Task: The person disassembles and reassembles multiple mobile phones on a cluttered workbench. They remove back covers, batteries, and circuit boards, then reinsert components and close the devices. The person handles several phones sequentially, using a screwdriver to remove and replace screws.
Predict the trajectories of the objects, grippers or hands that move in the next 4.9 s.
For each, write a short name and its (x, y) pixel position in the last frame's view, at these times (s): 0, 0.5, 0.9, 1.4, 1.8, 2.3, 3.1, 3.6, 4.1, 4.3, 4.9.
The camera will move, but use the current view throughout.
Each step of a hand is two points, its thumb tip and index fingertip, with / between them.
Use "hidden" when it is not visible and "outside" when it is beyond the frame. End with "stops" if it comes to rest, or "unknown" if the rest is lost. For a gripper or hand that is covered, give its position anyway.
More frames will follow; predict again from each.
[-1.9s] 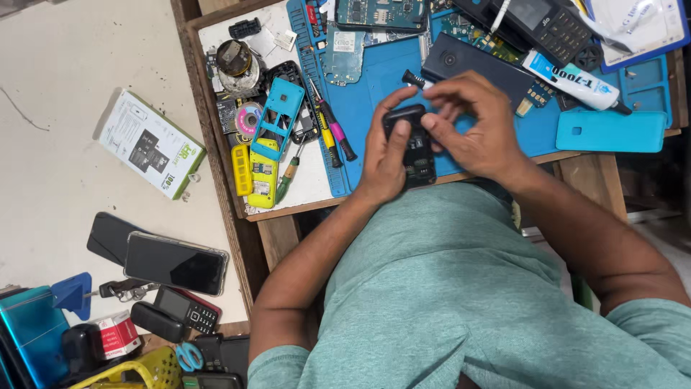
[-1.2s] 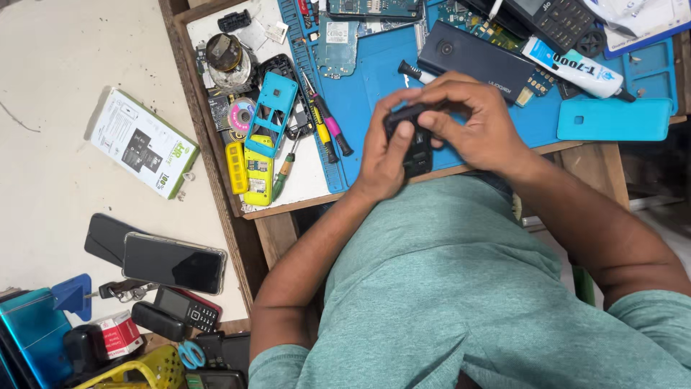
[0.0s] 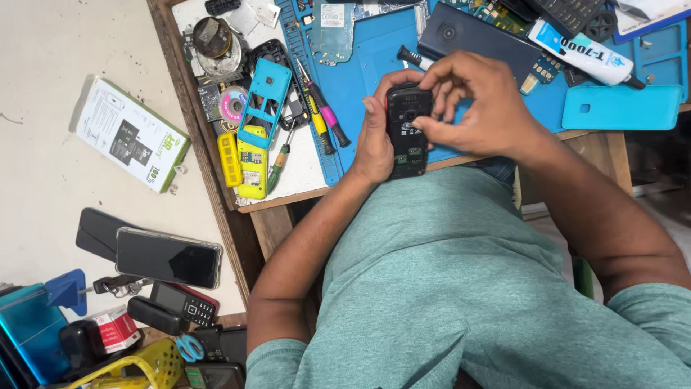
feature phone body with green circuit board: (408, 131) (401, 126) (402, 123) (395, 113) (398, 110) (402, 111) (406, 114) (406, 114) (414, 120) stops
black phone rear housing: (409, 130) (448, 109) (485, 86) (475, 112) (454, 131) (456, 136) (459, 144) stops
left hand: (364, 102)/(421, 79) (361, 85)/(412, 71) (401, 101)/(409, 61) (397, 93)/(392, 52) (399, 89)/(403, 57) (403, 89)/(414, 67) (413, 94)/(421, 74) (412, 94)/(417, 71) (425, 101)/(425, 80) stops
right hand: (420, 124)/(427, 89) (480, 75)/(479, 55) (515, 32)/(505, 27) (469, 75)/(470, 62) (450, 105)/(443, 80) (446, 118)/(444, 87) (428, 97)/(415, 81) (432, 95)/(410, 75) (429, 90)/(432, 75) stops

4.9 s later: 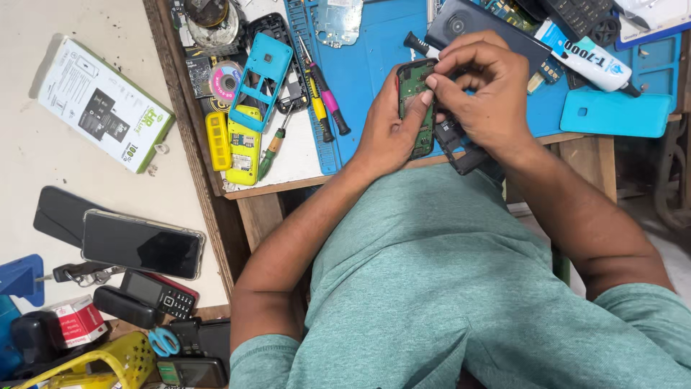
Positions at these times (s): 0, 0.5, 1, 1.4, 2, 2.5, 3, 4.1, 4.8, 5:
feature phone body with green circuit board: (417, 109) (418, 110) (416, 112) (417, 112) (415, 115) (414, 115) (414, 115) (406, 108) stops
left hand: (429, 93)/(430, 73) (431, 95)/(434, 75) (430, 96)/(431, 74) (430, 95)/(433, 76) (427, 96)/(430, 76) (425, 93)/(429, 69) (425, 91)/(427, 68) (414, 84)/(419, 63) stops
right hand: (433, 79)/(439, 71) (434, 77)/(441, 66) (432, 75)/(432, 67) (433, 79)/(439, 70) (422, 73)/(429, 60) (418, 67)/(419, 59) (419, 69)/(417, 59) (426, 123)/(433, 108) (424, 157)/(410, 152) (421, 157)/(410, 150)

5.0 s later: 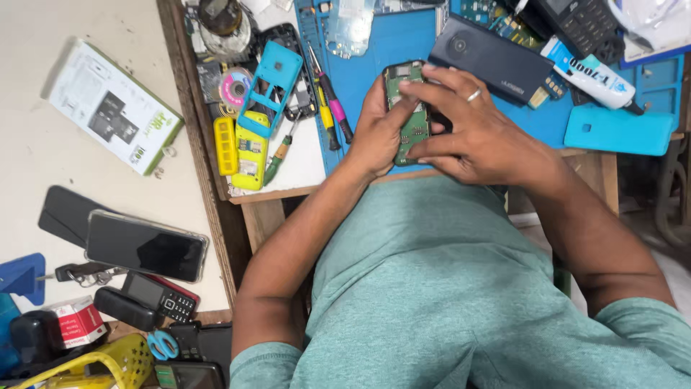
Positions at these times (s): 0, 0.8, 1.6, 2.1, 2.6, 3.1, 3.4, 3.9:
feature phone body with green circuit board: (408, 112) (415, 119) (419, 121) stops
left hand: (413, 93)/(419, 70) (425, 98)/(431, 73) (432, 100)/(436, 81) stops
right hand: (424, 163)/(413, 156) (427, 85)/(428, 71) (429, 87)/(434, 77) (427, 88)/(434, 76) (426, 85)/(434, 75) (426, 85)/(434, 75) (428, 83)/(434, 75) (429, 82)/(438, 70)

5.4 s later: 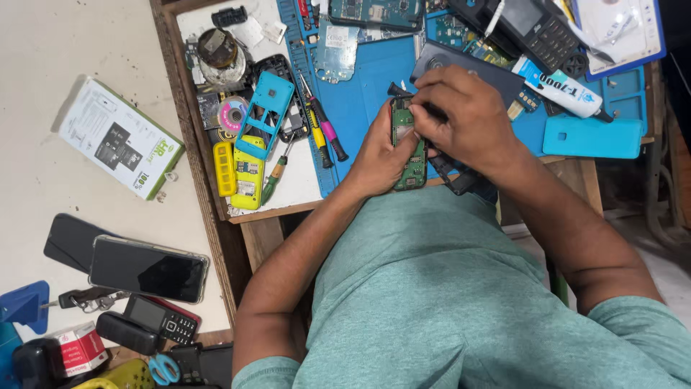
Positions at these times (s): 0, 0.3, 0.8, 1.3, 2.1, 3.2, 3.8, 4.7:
right hand: (412, 112)/(418, 100) (411, 109)/(418, 98) (413, 110)/(419, 97) (433, 91)/(431, 79) (424, 109)/(408, 103) (422, 112)/(408, 99) (418, 115)/(407, 101) (421, 108)/(420, 96)

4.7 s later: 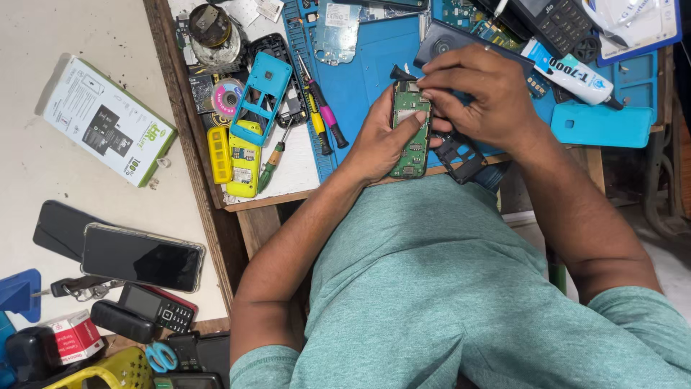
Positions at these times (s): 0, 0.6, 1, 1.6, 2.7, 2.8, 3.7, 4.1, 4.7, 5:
feature phone body with green circuit board: (410, 129) (410, 129) (411, 130) (411, 130) (386, 112) (380, 110) (381, 112) (390, 114) (390, 107) (392, 106)
black phone rear housing: (456, 148) (456, 148) (456, 148) (456, 148) (445, 145) (446, 143) (567, 72) (461, 94) (385, 108) (385, 108)
left hand: (423, 110)/(427, 91) (425, 113)/(427, 93) (425, 113)/(427, 90) (425, 110)/(428, 89) (390, 93)/(386, 61) (382, 91)/(377, 59) (384, 92)/(379, 60) (392, 96)/(384, 59) (365, 95)/(382, 53) (358, 97)/(384, 49)
right hand: (425, 95)/(424, 82) (424, 96)/(422, 87) (423, 98)/(420, 85) (426, 99)/(420, 85) (436, 186)/(464, 119) (440, 175)/(462, 120) (612, 80)/(535, 70) (473, 112)/(468, 68) (390, 136)/(405, 86) (387, 135)/(400, 86)

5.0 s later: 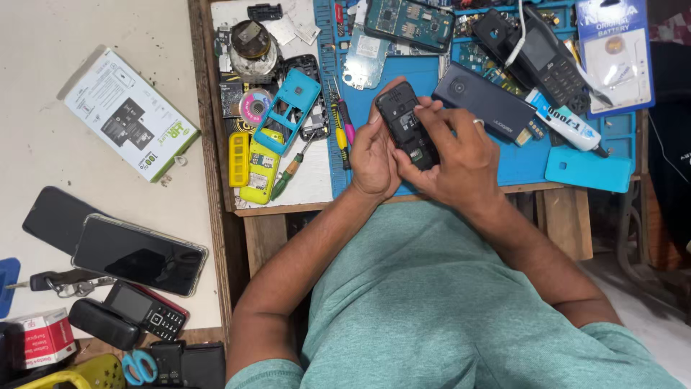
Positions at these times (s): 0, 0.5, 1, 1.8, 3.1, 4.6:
feature phone body with green circuit board: (407, 128) (407, 130) (404, 124) (406, 124) (423, 163) (394, 171)
black phone rear housing: (409, 126) (408, 129) (406, 122) (410, 123) (430, 167) (400, 170)
left hand: (378, 116)/(403, 77) (393, 108)/(404, 83) (389, 104)/(400, 73) (388, 111)/(387, 75) (411, 166)/(417, 154) (390, 164)/(391, 152)
right hand: (400, 154)/(418, 110) (399, 159)/(417, 115) (438, 156)/(426, 131) (426, 160)/(427, 130) (447, 168)/(452, 153) (520, 97)/(544, 66)

